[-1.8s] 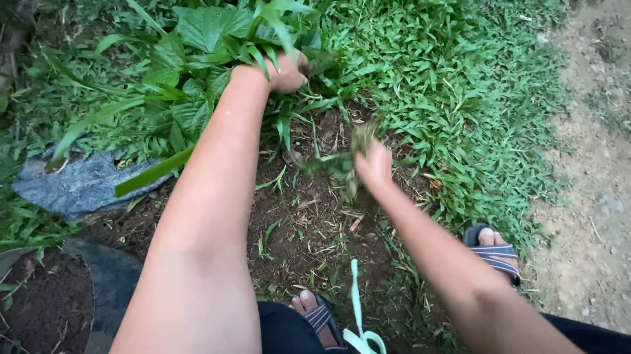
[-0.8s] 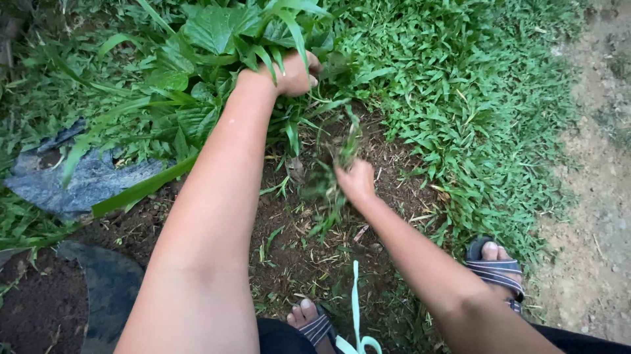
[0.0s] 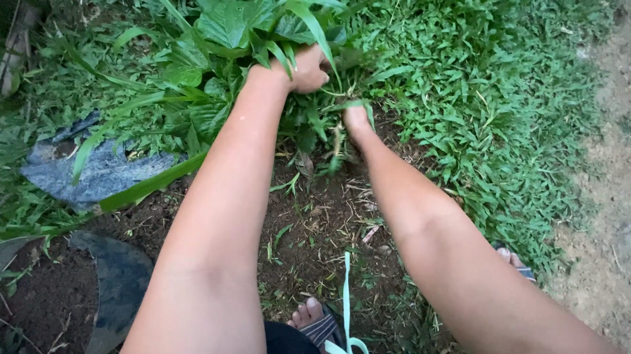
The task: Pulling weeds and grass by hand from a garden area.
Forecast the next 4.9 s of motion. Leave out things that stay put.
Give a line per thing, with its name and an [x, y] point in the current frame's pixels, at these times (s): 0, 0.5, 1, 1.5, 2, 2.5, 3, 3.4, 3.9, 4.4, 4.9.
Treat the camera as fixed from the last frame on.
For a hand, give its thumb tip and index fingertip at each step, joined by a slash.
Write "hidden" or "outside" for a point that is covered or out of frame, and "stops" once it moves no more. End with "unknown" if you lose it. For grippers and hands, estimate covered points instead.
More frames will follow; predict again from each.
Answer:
bunch of grass weeds: [335, 133] [350, 198] [376, 102] [364, 122] [338, 264] [329, 193] [277, 211] [340, 192] [394, 175] [367, 141] [368, 127]
broad-leaved plant: [222, 49] [227, 47] [225, 53] [224, 53] [216, 57] [214, 70] [213, 70] [226, 63] [221, 64] [226, 56] [225, 58]
left hand: [319, 77]/[323, 70] [312, 82]/[324, 71] [308, 81]/[324, 72] [310, 82]/[323, 73] [309, 79]/[324, 72] [305, 84]/[324, 77] [307, 87]/[313, 82] [311, 86]/[328, 79] [315, 85]/[330, 79] [309, 88]/[324, 80] [318, 97]/[325, 92]
right hand: [346, 104]/[343, 101] [355, 193]/[358, 185] [374, 96]/[378, 83] [373, 126]/[380, 125] [366, 249]/[352, 237] [357, 196]/[354, 185] [293, 200]/[274, 184] [367, 208]/[361, 195] [407, 179]/[408, 178] [385, 139]/[380, 113] [391, 129]/[397, 134]

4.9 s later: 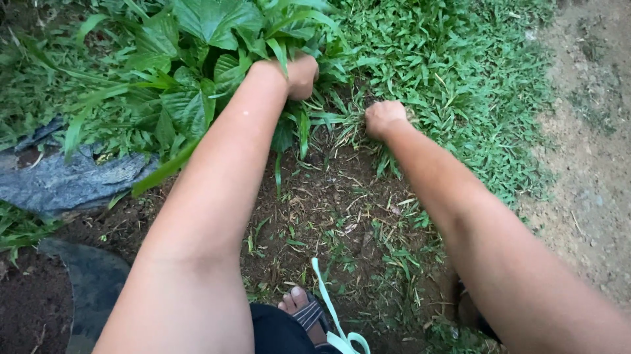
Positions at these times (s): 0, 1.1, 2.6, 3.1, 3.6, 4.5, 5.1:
bunch of grass weeds: [351, 120] [389, 266] [95, 126] outside outside hidden hidden
broad-leaved plant: [202, 57] [125, 168] stops
left hand: [300, 93]/[307, 87] [343, 123]/[345, 118] [123, 109]/[91, 62] outside outside outside [170, 258]/[171, 252]
right hand: [373, 121]/[379, 126] [401, 277]/[386, 237] [41, 73]/[29, 103] outside outside [164, 343]/[169, 329] [203, 215]/[212, 207]

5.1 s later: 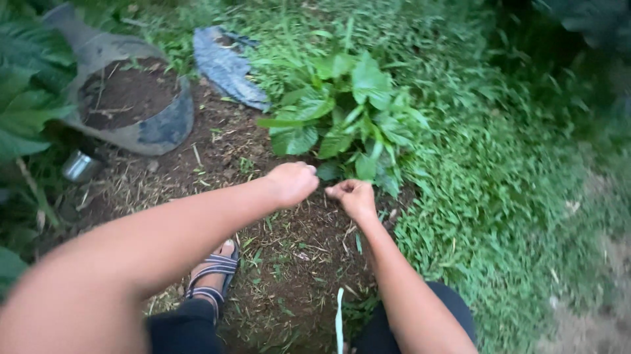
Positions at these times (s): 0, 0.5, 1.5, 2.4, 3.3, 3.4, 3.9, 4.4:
bunch of long grass weeds: hidden hidden [342, 113] [342, 113] [332, 117] [323, 120] [346, 113] [331, 125]
broad-leaved plant: [340, 113] [361, 83] [335, 48] [338, 51] [333, 49] stops
left hand: [300, 191]/[301, 189] [338, 138]/[365, 145] [362, 95]/[382, 91] [366, 100]/[385, 100] [362, 97]/[381, 98] stops
right hand: [328, 190]/[334, 193] [380, 187]/[382, 186] [349, 160]/[354, 153] [324, 145]/[337, 142] [330, 148]/[328, 145] [329, 155]/[322, 155] [335, 146]/[348, 154] [340, 150]/[349, 140]

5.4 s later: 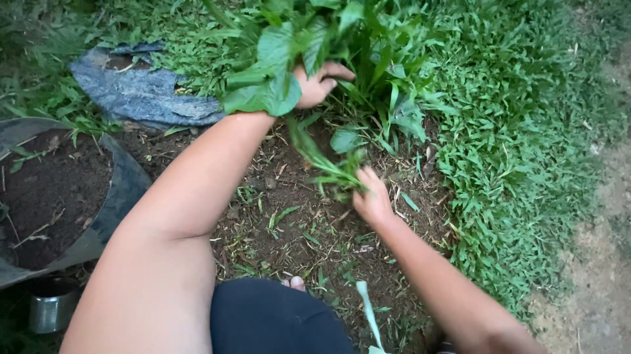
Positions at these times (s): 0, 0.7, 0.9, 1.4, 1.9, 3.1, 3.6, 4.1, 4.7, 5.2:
bunch of long grass weeds: [335, 169] [348, 139] [352, 139] [343, 132] [384, 170] [298, 199] [283, 211] stops
clump of grass with roots: hidden hidden hidden hidden hidden hidden hidden [357, 132] [354, 157] [309, 145]
broad-leaved plant: [286, 59] [279, 55] [277, 66] [278, 63] [278, 60] [307, 80] [307, 80] [297, 55] [275, 46] [266, 51]
left hand: [334, 85]/[352, 77] [323, 86]/[343, 85] [324, 97]/[344, 97] [335, 87]/[352, 82] [330, 94]/[347, 94] [309, 242]/[327, 184] [300, 205]/[308, 195] [329, 87]/[351, 64] [336, 80]/[333, 72] [320, 82]/[329, 74]
right hand: [357, 192]/[352, 182] [350, 155]/[357, 167] [354, 160]/[360, 171] [353, 116]/[346, 110] [401, 170]/[395, 175] [303, 219]/[295, 191] [378, 145]/[375, 141] [355, 132]/[373, 115] [371, 153]/[364, 159] [335, 145]/[336, 120]

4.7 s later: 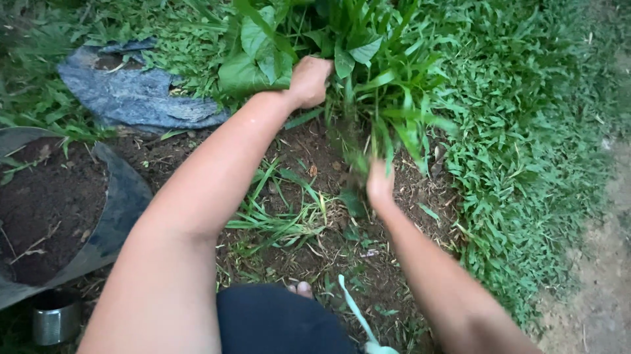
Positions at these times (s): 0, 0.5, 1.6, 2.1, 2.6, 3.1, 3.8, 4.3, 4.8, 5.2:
clump of grass with roots: [357, 162] [309, 152] [336, 124] [362, 201] [337, 149] [334, 166] [338, 159] [334, 131] [328, 128] [322, 193]
broad-leaved plant: [271, 49] [262, 54] [259, 63] [265, 60] [265, 61] [262, 63] [260, 64] [257, 65] [259, 67] [250, 73]
left hand: [337, 84]/[335, 76] [320, 86]/[330, 78] [319, 91]/[335, 83] [309, 93]/[329, 83] [304, 99]/[330, 89] [305, 100]/[330, 90] [305, 100]/[331, 93] [306, 104]/[330, 94] [302, 102]/[332, 93] [307, 112]/[337, 102]
right hand: [375, 159]/[367, 164] [337, 153]/[337, 125] [361, 122]/[364, 123] [378, 211]/[382, 216] [374, 146]/[373, 123] [356, 173]/[365, 166] [375, 154]/[369, 146] [357, 120]/[353, 98] [353, 117]/[358, 121] [352, 193]/[357, 186]

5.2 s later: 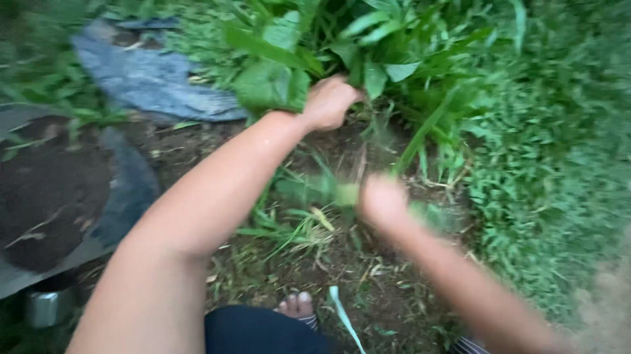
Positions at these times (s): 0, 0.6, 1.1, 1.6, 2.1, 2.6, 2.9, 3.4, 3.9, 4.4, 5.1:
bunch of long grass weeds: [294, 228] [294, 228] [294, 228] [294, 228] [270, 274] [233, 348] outside outside hidden hidden hidden
clump of grass with roots: [340, 192] [369, 130] [372, 123] [408, 195] [352, 221] hidden hidden hidden hidden hidden hidden
broad-leaved plant: [281, 61] [300, 71] [295, 72] [342, 108] [336, 106] [336, 106] [336, 106] [336, 106] [336, 106] [336, 106] [438, 4]
left hand: [337, 108]/[369, 102] [353, 110]/[369, 96] [346, 110]/[365, 98] [360, 149]/[367, 122] [311, 219]/[302, 206] [262, 308]/[211, 260] outside outside outside outside [307, 188]/[309, 181]
right hand: [370, 196]/[377, 189] [385, 122]/[392, 125] [381, 111]/[386, 110] [402, 209]/[404, 212] [322, 225]/[362, 222] [242, 280]/[225, 284] outside outside outside [232, 343]/[234, 323] [412, 22]/[395, 11]

